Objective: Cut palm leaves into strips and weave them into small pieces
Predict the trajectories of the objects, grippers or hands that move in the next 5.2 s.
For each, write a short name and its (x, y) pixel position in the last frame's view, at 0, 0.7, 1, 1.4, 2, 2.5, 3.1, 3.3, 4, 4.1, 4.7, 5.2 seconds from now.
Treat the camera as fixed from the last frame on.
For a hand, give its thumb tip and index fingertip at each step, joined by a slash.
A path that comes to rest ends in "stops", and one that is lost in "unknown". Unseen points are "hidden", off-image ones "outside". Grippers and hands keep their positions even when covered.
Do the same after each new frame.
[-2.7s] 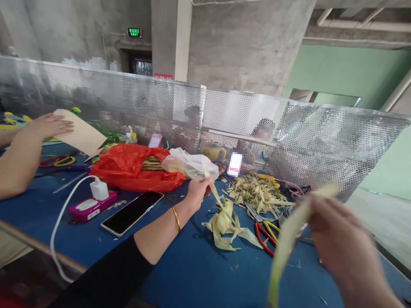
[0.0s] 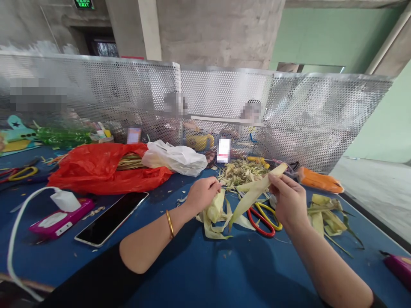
long narrow palm leaf strips: (253, 194) (260, 190) (233, 205) (235, 200) (231, 204) (205, 202) (197, 196) (198, 195) (198, 202) (198, 203) (190, 207) (197, 207)
red and yellow handled scissors: (261, 216) (261, 216) (261, 216) (261, 216) (261, 216) (260, 215) (261, 208) (263, 197) (244, 210) (244, 209) (243, 205) (252, 208)
left hand: (220, 183)/(218, 194) (202, 172)/(207, 163) (245, 202)/(242, 213) (238, 201)/(236, 212) (239, 200)/(237, 213) (227, 188)/(226, 197) (218, 180)/(217, 188) (217, 178)/(217, 185) (222, 182)/(222, 190) (222, 182)/(222, 189) (218, 177)/(217, 186) (221, 202)/(207, 203)
right hand: (269, 174)/(269, 182) (276, 171)/(277, 174) (243, 189)/(244, 199) (250, 183)/(251, 190) (242, 189)/(248, 187) (256, 205)/(255, 200) (268, 212)/(258, 199) (254, 201)/(250, 188) (234, 211)/(230, 201) (233, 209)/(230, 202) (236, 206)/(236, 201) (254, 205)/(254, 202)

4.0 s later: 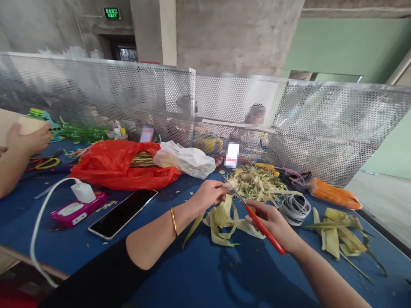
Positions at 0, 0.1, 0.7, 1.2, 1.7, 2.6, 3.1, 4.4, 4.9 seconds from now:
long narrow palm leaf strips: (207, 205) (207, 206) (199, 210) (205, 210) (211, 208) (207, 217) (201, 212) (208, 224) (210, 227)
wide pale leaf with green tip: (223, 212) (223, 212) (223, 212) (224, 211) (231, 207) (234, 194) (232, 192) (248, 204) (242, 219)
red and yellow handled scissors: (254, 217) (254, 217) (253, 213) (260, 217) (287, 227) stops
left hand: (232, 187)/(231, 195) (231, 187)/(231, 194) (228, 181)/(226, 191) (229, 207)/(215, 207) (224, 211)/(218, 210) (233, 187)/(231, 197) (227, 198)/(224, 199) (249, 215)/(239, 218) (248, 207)/(236, 214)
right hand: (243, 217)/(239, 207) (243, 215)/(238, 208) (245, 213)/(244, 208) (262, 213)/(262, 210) (242, 214)/(240, 220) (244, 209)/(247, 221) (256, 201)/(253, 196) (261, 206)/(256, 187) (251, 217)/(245, 219)

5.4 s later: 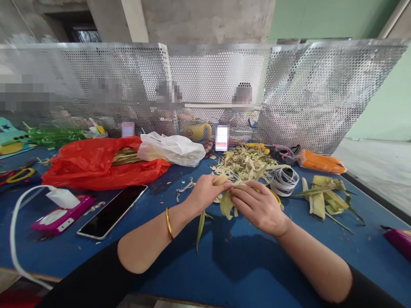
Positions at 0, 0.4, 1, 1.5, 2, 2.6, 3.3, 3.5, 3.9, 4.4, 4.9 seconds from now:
long narrow palm leaf strips: (204, 212) (204, 206) (189, 189) (202, 211) (197, 196) (189, 185) (194, 185) (199, 192) (194, 192) (191, 189) (187, 186)
wide pale leaf with green tip: (227, 199) (222, 197) (235, 190) (234, 194) (224, 178) (212, 167) (218, 170) (221, 173) (215, 170) (222, 165) (211, 171)
left hand: (235, 185)/(230, 189) (226, 178)/(224, 179) (206, 168)/(208, 168) (231, 183)/(225, 189) (215, 170)/(213, 173) (202, 159)/(200, 162) (208, 163)/(205, 171) (219, 170)/(214, 178) (213, 164)/(206, 173) (209, 162)/(203, 168) (205, 160)/(197, 167)
right hand: (235, 201)/(232, 202) (236, 196)/(233, 199) (242, 189)/(245, 194) (237, 187)/(236, 194) (263, 172)/(263, 178) (252, 174)/(251, 183) (248, 180)/(243, 177) (224, 185)/(230, 187) (236, 170)/(240, 181) (307, 121)/(306, 134) (360, 108)/(354, 118)

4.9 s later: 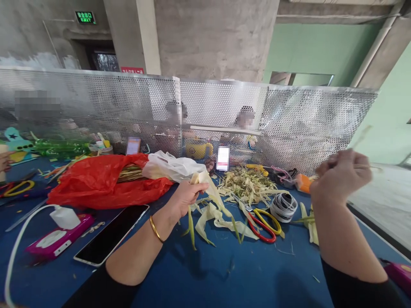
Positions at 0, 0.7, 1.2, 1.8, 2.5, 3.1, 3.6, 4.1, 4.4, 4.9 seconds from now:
long narrow palm leaf strips: (191, 210) (197, 228) (200, 227) (202, 222) (197, 224) (196, 221) (191, 213) (205, 205) (208, 219) (198, 218)
wide pale leaf with green tip: (215, 195) (227, 220) (217, 222) (221, 221) (225, 208) (239, 191) (326, 161) (262, 194) (237, 213) (220, 208)
left hand: (210, 185)/(201, 191) (228, 204)/(222, 207) (230, 205)/(223, 206) (226, 198)/(220, 199) (225, 196)/(215, 201) (222, 193)/(212, 197) (210, 187)/(204, 190) (227, 177)/(221, 173) (234, 191)/(228, 191) (214, 184)/(204, 194)
right hand: (342, 151)/(339, 159) (225, 194)/(232, 202) (229, 193)/(235, 204) (223, 195)/(223, 201) (218, 202)/(218, 203) (240, 188)/(241, 189) (324, 159)/(326, 162) (254, 184)/(259, 187) (229, 203)/(236, 203) (219, 227)/(222, 224)

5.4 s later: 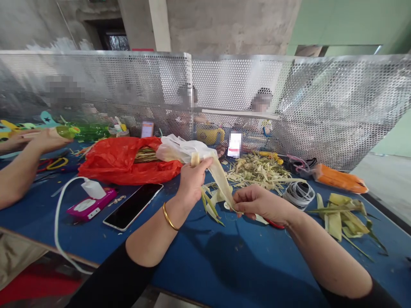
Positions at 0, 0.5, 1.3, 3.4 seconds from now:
long narrow palm leaf strips: (202, 190) (189, 180) stops
wide pale leaf with green tip: (222, 182) (206, 160) (202, 160) (200, 159)
red and yellow handled scissors: (274, 222) (274, 222) (267, 208) (270, 224)
left hand: (213, 159)/(204, 168) (193, 151)/(189, 159) (190, 154)/(189, 159) (187, 153)/(187, 156)
right hand: (230, 208)/(235, 214) (248, 184)/(254, 194) (278, 214)/(273, 207) (270, 195)/(246, 213)

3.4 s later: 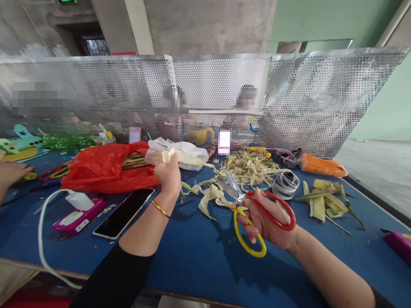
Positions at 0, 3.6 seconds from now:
long narrow palm leaf strips: (179, 180) (179, 199)
wide pale leaf with green tip: (189, 159) (183, 183)
red and yellow handled scissors: (252, 212) (264, 171)
left hand: (175, 155)/(175, 157) (191, 165)/(183, 169)
right hand: (255, 186)/(234, 206) (256, 177)/(262, 170)

